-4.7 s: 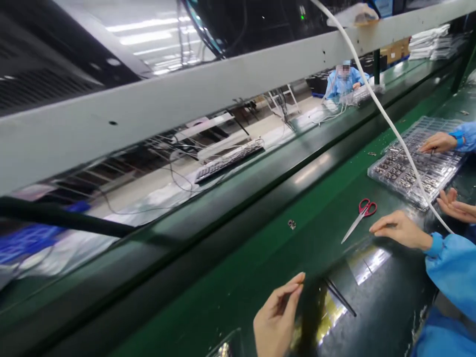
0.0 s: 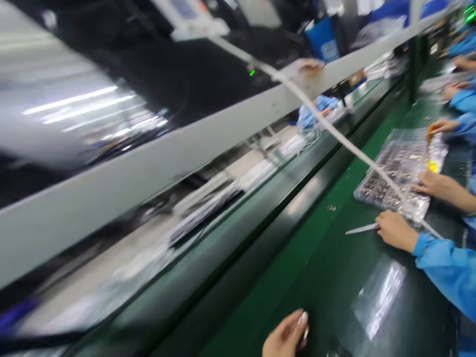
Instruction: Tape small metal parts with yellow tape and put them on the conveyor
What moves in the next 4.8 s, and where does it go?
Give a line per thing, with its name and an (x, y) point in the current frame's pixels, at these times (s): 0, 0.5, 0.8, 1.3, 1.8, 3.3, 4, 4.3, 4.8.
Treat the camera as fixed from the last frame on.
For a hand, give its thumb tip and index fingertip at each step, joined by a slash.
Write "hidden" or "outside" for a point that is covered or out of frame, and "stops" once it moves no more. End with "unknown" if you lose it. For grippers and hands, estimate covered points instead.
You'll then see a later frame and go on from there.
black tweezers: hidden outside (353, 346) (352, 339) (356, 330) (350, 332) (351, 338) (350, 338) (348, 330)
small metal part: (303, 332) (305, 345) outside outside outside hidden hidden hidden hidden
left hand: (308, 309)/(307, 310) (309, 338)/(306, 328) outside/(302, 349) outside outside outside outside stops
right hand: (379, 233)/(379, 230) (355, 323)/(363, 320) (357, 355)/(362, 350) (349, 330)/(343, 329) (357, 353)/(357, 342) (348, 356)/(353, 342) outside/(354, 356) outside/(355, 355) outside/(353, 347)

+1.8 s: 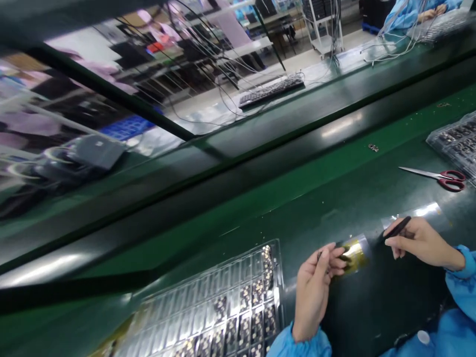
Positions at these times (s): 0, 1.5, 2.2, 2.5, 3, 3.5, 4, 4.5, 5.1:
black tweezers: (393, 232) (380, 231) (376, 235) (378, 234) (379, 228) (391, 201) (378, 217) (384, 212) (374, 223)
small metal part: (321, 258) hidden hidden hidden hidden (327, 265) (346, 249) (340, 241) (351, 234)
left hand: (329, 253)/(335, 246) (371, 299)/(379, 278) (369, 285)/(375, 262) (369, 284)/(375, 263) (369, 284)/(375, 263) (326, 248)/(329, 239) (340, 236)/(344, 228) (337, 240)/(341, 234) (355, 238)/(352, 231)
right hand: (387, 245)/(384, 240) (372, 242)/(374, 238) (369, 247)/(372, 245) (368, 246)/(374, 245) (369, 242)/(375, 240) (385, 200)/(385, 204) (374, 217)/(372, 221) (378, 213)/(377, 217) (362, 225)/(362, 227)

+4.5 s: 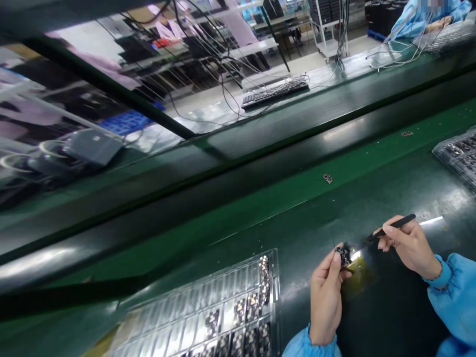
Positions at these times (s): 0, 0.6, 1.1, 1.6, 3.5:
black tweezers: (391, 227) (379, 238) (378, 238) (378, 239) (375, 242)
small metal part: (343, 255) (360, 247) (354, 248) (353, 248) (215, 231)
small metal part: (327, 178) (327, 178) (327, 178) (327, 178) (283, 203)
left hand: (340, 255)/(343, 246) (358, 252)/(354, 244) (358, 252)/(355, 244) (359, 252)/(356, 244) (281, 191)/(282, 196)
right hand: (385, 228)/(382, 231) (366, 239)/(366, 241) (366, 240)/(366, 241) (366, 240)/(365, 242) (366, 245)/(362, 243)

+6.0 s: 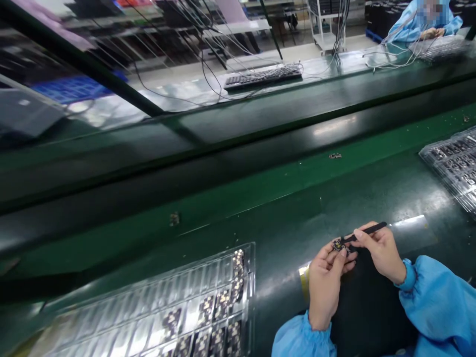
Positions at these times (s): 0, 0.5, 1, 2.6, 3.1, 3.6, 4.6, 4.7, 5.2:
black tweezers: (364, 232) (363, 234) (363, 234) (362, 252) (434, 256) outside outside outside outside
small metal part: (341, 245) (341, 244) (341, 245) (284, 191) stops
narrow yellow tape strip: hidden hidden hidden (442, 217) (442, 217) (442, 217) (439, 204) (438, 203) (445, 204)
left hand: (347, 250)/(341, 242) (348, 250)/(342, 242) (344, 248)/(342, 243) (300, 207)/(290, 198) (439, 229)/(440, 216) (429, 210)/(430, 212) (422, 199)/(421, 191) (422, 198)/(422, 194) (431, 199)/(429, 197)
right hand: (355, 231)/(355, 235) (353, 234)/(353, 237) (353, 235)/(353, 238) (350, 258)/(346, 254) unknown

